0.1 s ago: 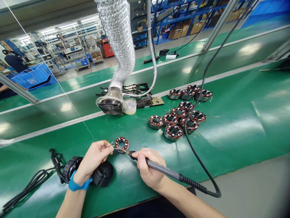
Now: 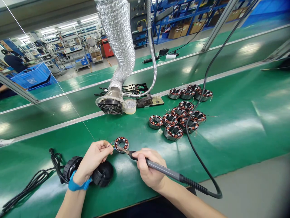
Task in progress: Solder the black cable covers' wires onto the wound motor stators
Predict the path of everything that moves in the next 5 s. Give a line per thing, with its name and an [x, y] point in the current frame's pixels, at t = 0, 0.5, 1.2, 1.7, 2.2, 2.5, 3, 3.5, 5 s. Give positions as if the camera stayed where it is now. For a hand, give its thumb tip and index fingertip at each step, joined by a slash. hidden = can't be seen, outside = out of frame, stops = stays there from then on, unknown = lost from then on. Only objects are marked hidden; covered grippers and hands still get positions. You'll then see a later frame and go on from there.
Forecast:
round black cable cover: [103, 174] [103, 174] [103, 174] [101, 173] [102, 173] [102, 172] [103, 171] [103, 171] [100, 168]
left hand: [115, 147]/[112, 151] [115, 147]/[112, 151] [114, 151]/[109, 152] [115, 148]/[110, 152] [117, 148]/[113, 152] [116, 149]/[112, 150] [114, 144]/[112, 153] [118, 148]/[112, 152] [109, 143]/[107, 149]

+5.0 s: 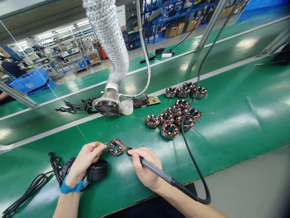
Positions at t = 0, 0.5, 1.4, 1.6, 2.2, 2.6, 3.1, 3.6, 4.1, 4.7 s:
gray soldering iron: [148, 165] [148, 166] [147, 165] [145, 165] [113, 144] [115, 142] [116, 143] stops
round black cable cover: [98, 170] [99, 166] [100, 164] [99, 164] [99, 167] [98, 171] [98, 170] stops
right hand: [135, 152]/[129, 154] [135, 153]/[128, 154] [134, 153]/[128, 156] [132, 152]/[127, 155] [108, 142]/[100, 136] [109, 141]/[104, 136] [110, 141]/[105, 136] stops

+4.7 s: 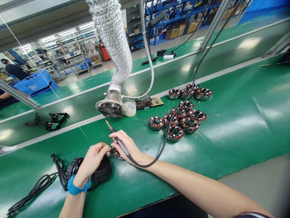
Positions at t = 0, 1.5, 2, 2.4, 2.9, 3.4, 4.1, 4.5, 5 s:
round black cable cover: [103, 171] [103, 170] [105, 168] [103, 171] [103, 171] [104, 171] [102, 169] [103, 166] [103, 164]
left hand: [111, 146]/[110, 153] [110, 144]/[109, 152] [113, 146]/[110, 146] [112, 144]/[107, 152] [114, 146]/[109, 152] [114, 147]/[108, 150] [114, 145]/[112, 154] [114, 145]/[110, 149] [113, 143]/[111, 150]

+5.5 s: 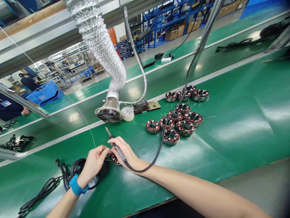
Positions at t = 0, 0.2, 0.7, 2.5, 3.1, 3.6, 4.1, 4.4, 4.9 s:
gray soldering iron: [119, 150] [119, 150] [119, 150] [147, 161] [123, 154] [124, 148] stops
copper-wound motor stator: [116, 158] [116, 158] [115, 158] [90, 133] stops
copper-wound motor stator: [153, 127] [153, 127] [153, 127] [141, 148] [117, 149] stops
round black cable cover: [102, 168] [102, 168] [102, 167] [78, 142] stops
round black cover with power cord: [80, 170] [79, 170] [79, 170] [79, 157] stops
right hand: [114, 149]/[108, 143] [114, 149]/[108, 143] [114, 148]/[108, 143] [140, 153]/[133, 146] [115, 155]/[110, 147] [116, 154]/[113, 142] [115, 158]/[112, 142] [113, 160]/[111, 141] [114, 156]/[111, 142]

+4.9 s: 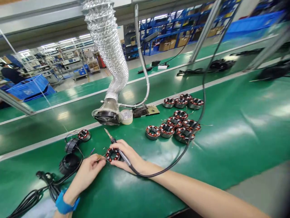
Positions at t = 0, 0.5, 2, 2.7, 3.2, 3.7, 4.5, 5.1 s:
gray soldering iron: [122, 154] [122, 154] [120, 156] [107, 152] [108, 153] [109, 153] [100, 162] [99, 164]
left hand: [107, 159]/[106, 162] [106, 162]/[107, 169] [80, 152]/[82, 152] [90, 156]/[91, 148] [91, 157]/[94, 156] [91, 157]/[94, 156] [93, 158]/[91, 165] [93, 160]/[94, 154]
right hand: [112, 164]/[110, 148] [112, 163]/[110, 148] [111, 163]/[108, 150] [97, 151]/[92, 144] [96, 154]/[94, 146] [95, 156]/[97, 146] [97, 159]/[82, 156] [94, 162]/[84, 160]

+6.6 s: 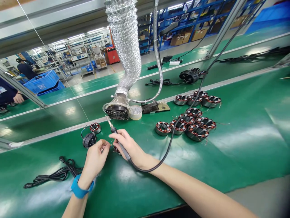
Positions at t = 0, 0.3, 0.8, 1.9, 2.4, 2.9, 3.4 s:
gray soldering iron: [121, 145] [138, 137] [137, 140] [139, 139] [137, 141] [126, 145] [120, 148]
right hand: [117, 142]/[109, 136] [124, 132]/[120, 137] [124, 136]/[120, 143] [126, 134]/[122, 141] [124, 135]/[119, 140] [118, 139]/[111, 135] [116, 146]/[106, 138]

